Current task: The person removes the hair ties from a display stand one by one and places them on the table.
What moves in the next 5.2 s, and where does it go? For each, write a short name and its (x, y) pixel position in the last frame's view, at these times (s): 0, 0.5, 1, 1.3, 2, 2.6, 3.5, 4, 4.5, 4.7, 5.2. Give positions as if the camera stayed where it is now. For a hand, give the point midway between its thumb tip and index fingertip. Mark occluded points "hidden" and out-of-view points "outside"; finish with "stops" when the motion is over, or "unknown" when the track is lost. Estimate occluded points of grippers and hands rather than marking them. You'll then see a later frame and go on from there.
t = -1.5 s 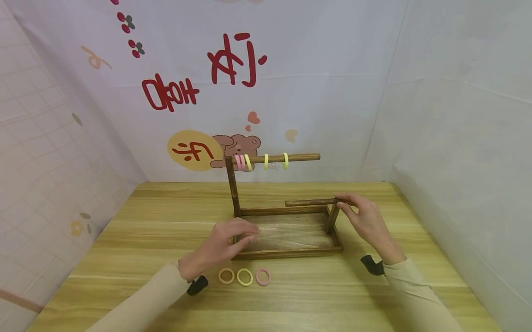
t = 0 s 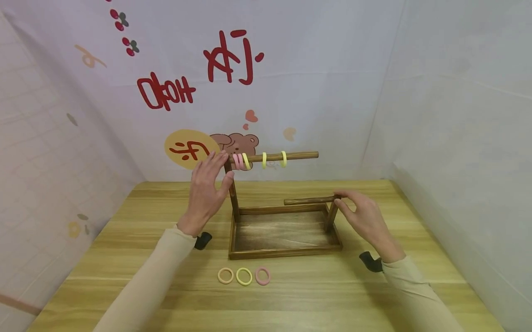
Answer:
yellow hair tie: (284, 159) (284, 159) (284, 159) (284, 159) (284, 159) (285, 159) (288, 158) (292, 157) (296, 157) (297, 157) (301, 156)
right hand: (337, 197) (326, 179) (304, 162) (294, 160) (282, 160) (282, 160) (285, 159) (289, 158) (293, 157) (295, 157) (298, 157)

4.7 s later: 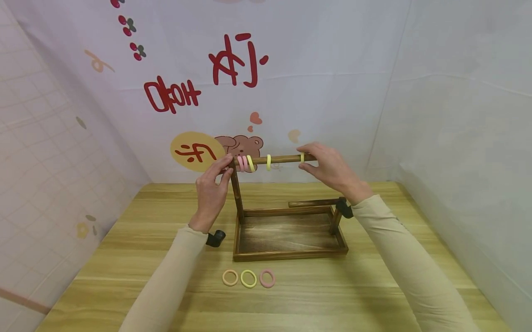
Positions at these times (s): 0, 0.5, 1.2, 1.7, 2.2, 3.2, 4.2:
yellow hair tie: (302, 159) (305, 157) (311, 157) (316, 157) (324, 157) (324, 181) (301, 229)
right hand: (299, 159) (303, 159) (308, 158) (313, 157) (321, 156) (324, 183) (301, 232)

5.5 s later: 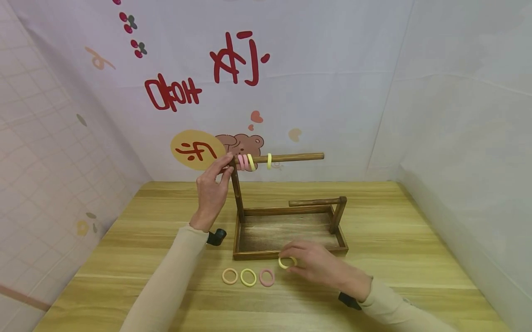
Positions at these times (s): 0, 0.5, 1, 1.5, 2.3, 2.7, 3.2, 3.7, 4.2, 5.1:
yellow hair tie: (288, 262) (284, 270) (285, 275) stops
right hand: (284, 267) (281, 275) (281, 281) (279, 274) (278, 181) (274, 167) (271, 162) stops

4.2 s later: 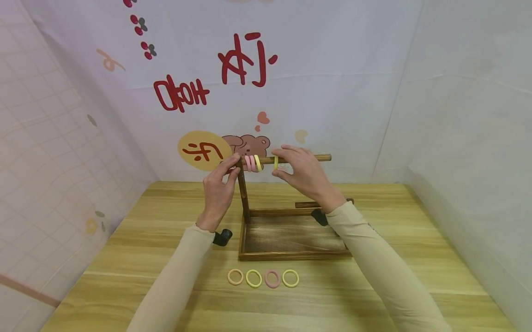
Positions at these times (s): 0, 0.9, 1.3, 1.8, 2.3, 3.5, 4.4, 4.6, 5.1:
yellow hair tie: (276, 162) (276, 162) (278, 161) (280, 161) (284, 160) (294, 159) (301, 159) (303, 159) (307, 159)
right hand: (273, 163) (275, 162) (277, 162) (279, 161) (283, 161) (293, 159) (301, 160) (302, 160) (306, 160)

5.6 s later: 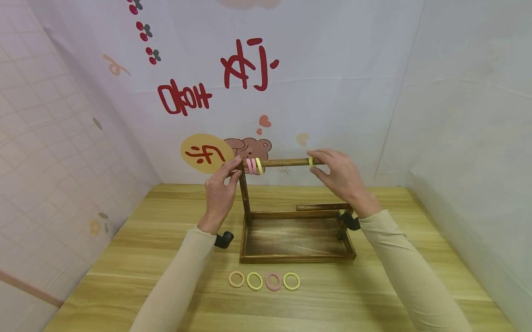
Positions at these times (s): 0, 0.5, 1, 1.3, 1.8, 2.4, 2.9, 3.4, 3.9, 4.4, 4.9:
yellow hair tie: (311, 161) (314, 161) (316, 161) (318, 161) (322, 160) (326, 161) (331, 161) (335, 167) (334, 182) (327, 204) (320, 229)
right hand: (310, 162) (313, 161) (316, 160) (318, 160) (322, 160) (326, 161) (331, 160) (335, 166) (332, 182) (322, 205) (317, 234)

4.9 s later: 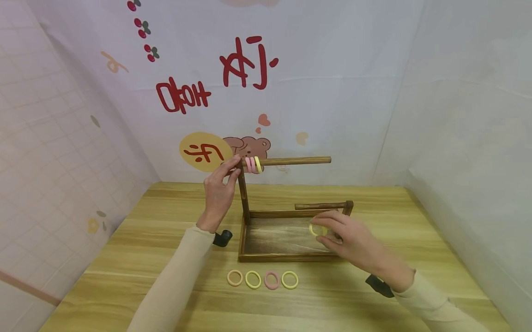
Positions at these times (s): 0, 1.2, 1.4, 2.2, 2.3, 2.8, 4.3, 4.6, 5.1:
yellow hair tie: (318, 229) (309, 270) (309, 273) (308, 279) stops
right hand: (315, 234) (306, 274) (305, 277) (305, 284) (305, 284) (300, 252) (270, 173) (264, 169) (257, 166)

